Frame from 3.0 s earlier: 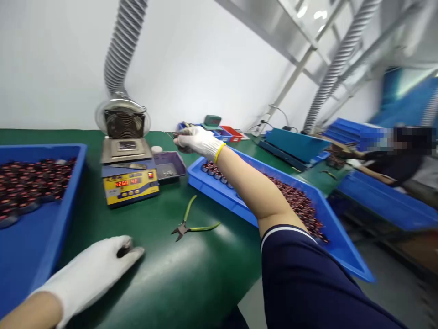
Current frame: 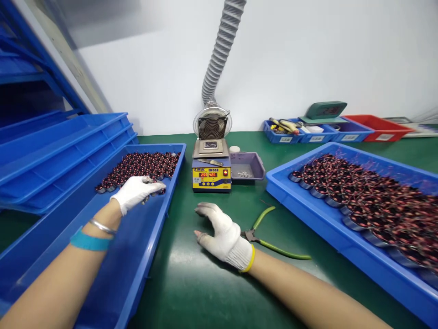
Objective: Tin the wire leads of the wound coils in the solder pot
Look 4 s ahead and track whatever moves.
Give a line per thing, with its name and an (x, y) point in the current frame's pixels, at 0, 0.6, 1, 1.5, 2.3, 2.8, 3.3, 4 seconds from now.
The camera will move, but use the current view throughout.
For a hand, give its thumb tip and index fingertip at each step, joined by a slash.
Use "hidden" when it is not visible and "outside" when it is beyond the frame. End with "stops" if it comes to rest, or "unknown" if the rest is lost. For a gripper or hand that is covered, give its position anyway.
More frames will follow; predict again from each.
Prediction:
copper-wound coil with wire leads: (149, 182) (198, 197) (193, 201) (196, 201) (197, 202) (200, 197) (197, 201) hidden
left hand: (167, 186)/(160, 191) (202, 197)/(194, 191) (186, 184)/(184, 187) (193, 193)/(187, 193) (189, 186)/(185, 186) (169, 180)/(169, 183) (170, 174)/(173, 174) (208, 223)/(206, 217)
right hand: (197, 231)/(195, 209) (194, 207)/(196, 189) (189, 213)/(195, 194) (191, 210)/(198, 193) (191, 210)/(199, 193) (195, 204)/(202, 190) (192, 209)/(196, 194) unknown

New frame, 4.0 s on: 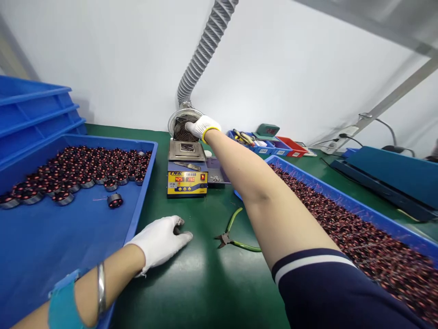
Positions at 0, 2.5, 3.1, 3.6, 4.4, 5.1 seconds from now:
copper-wound coil with wire leads: (115, 200) (115, 200) (162, 206) (206, 217) (202, 217) (190, 131)

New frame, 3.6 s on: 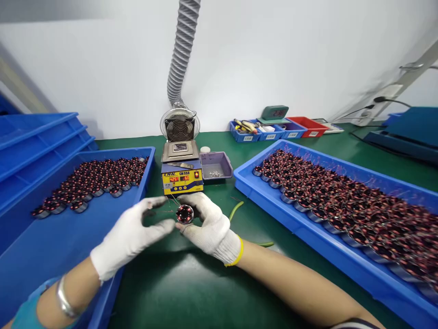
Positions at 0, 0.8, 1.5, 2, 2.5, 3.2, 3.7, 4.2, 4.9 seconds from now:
copper-wound coil with wire leads: (185, 215) (184, 215) (176, 131) hidden hidden (185, 131) (189, 136) (193, 134) (245, 148)
left hand: (172, 222)/(164, 197) (146, 189)/(152, 206) (182, 222)/(173, 235) (182, 223)/(175, 236) (182, 224)/(175, 236) (182, 228)/(175, 237) (182, 229)/(174, 237) (181, 228)/(174, 238) (185, 229)/(179, 235)
right hand: (178, 223)/(179, 200) (180, 224)/(178, 200) (174, 134)/(177, 133) unknown

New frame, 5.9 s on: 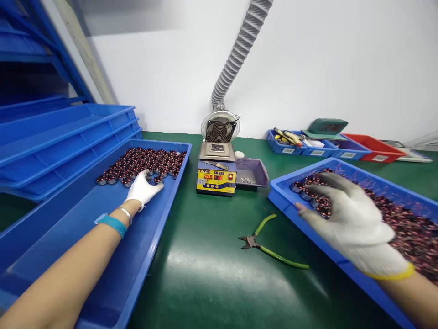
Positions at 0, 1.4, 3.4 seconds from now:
copper-wound coil with wire leads: (153, 180) (213, 215) (217, 134)
left hand: (164, 184)/(149, 169) (199, 183)/(191, 186) (216, 208)/(210, 217)
right hand: (295, 204)/(299, 190) (206, 225)/(208, 203) (214, 130)/(223, 127)

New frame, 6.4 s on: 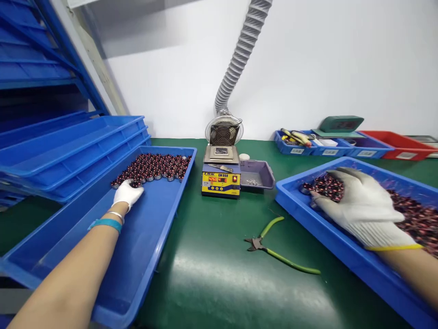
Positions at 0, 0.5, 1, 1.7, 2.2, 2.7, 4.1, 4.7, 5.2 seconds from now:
copper-wound coil with wire leads: hidden (148, 176) (218, 209) (215, 215) (213, 216) (216, 213) (238, 158) (221, 139) (221, 143)
left hand: (144, 186)/(138, 183) (165, 173)/(159, 178) (225, 209)/(212, 195) (209, 198)/(214, 193) (210, 208)/(203, 204) (189, 177)/(183, 181) (209, 193)/(206, 201) (211, 195)/(211, 201) (212, 196)/(211, 202)
right hand: (313, 187)/(327, 169) (255, 211)/(259, 190) (211, 215)/(215, 199) (210, 229)/(208, 208) (205, 231)/(207, 209) (210, 226)/(210, 203) (231, 160)/(232, 151) (217, 137)/(226, 135) (217, 142)/(225, 138)

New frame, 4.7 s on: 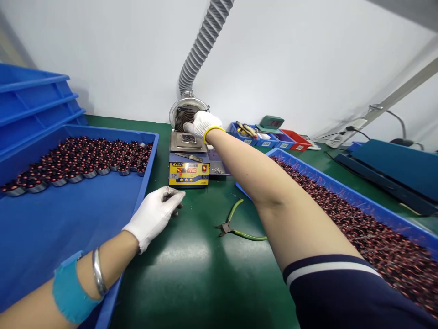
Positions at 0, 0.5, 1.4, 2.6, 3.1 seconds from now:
copper-wound coil with wire leads: (190, 124) (189, 128) (200, 190) (206, 196) (205, 199)
left hand: (185, 190)/(183, 196) (187, 190)/(184, 196) (188, 196)/(179, 179) (190, 200)/(176, 181) (183, 192)/(182, 191)
right hand: (186, 121)/(194, 120) (185, 128)/(193, 123) (198, 198)/(190, 178) (203, 205)/(196, 183) (202, 209)/(195, 187)

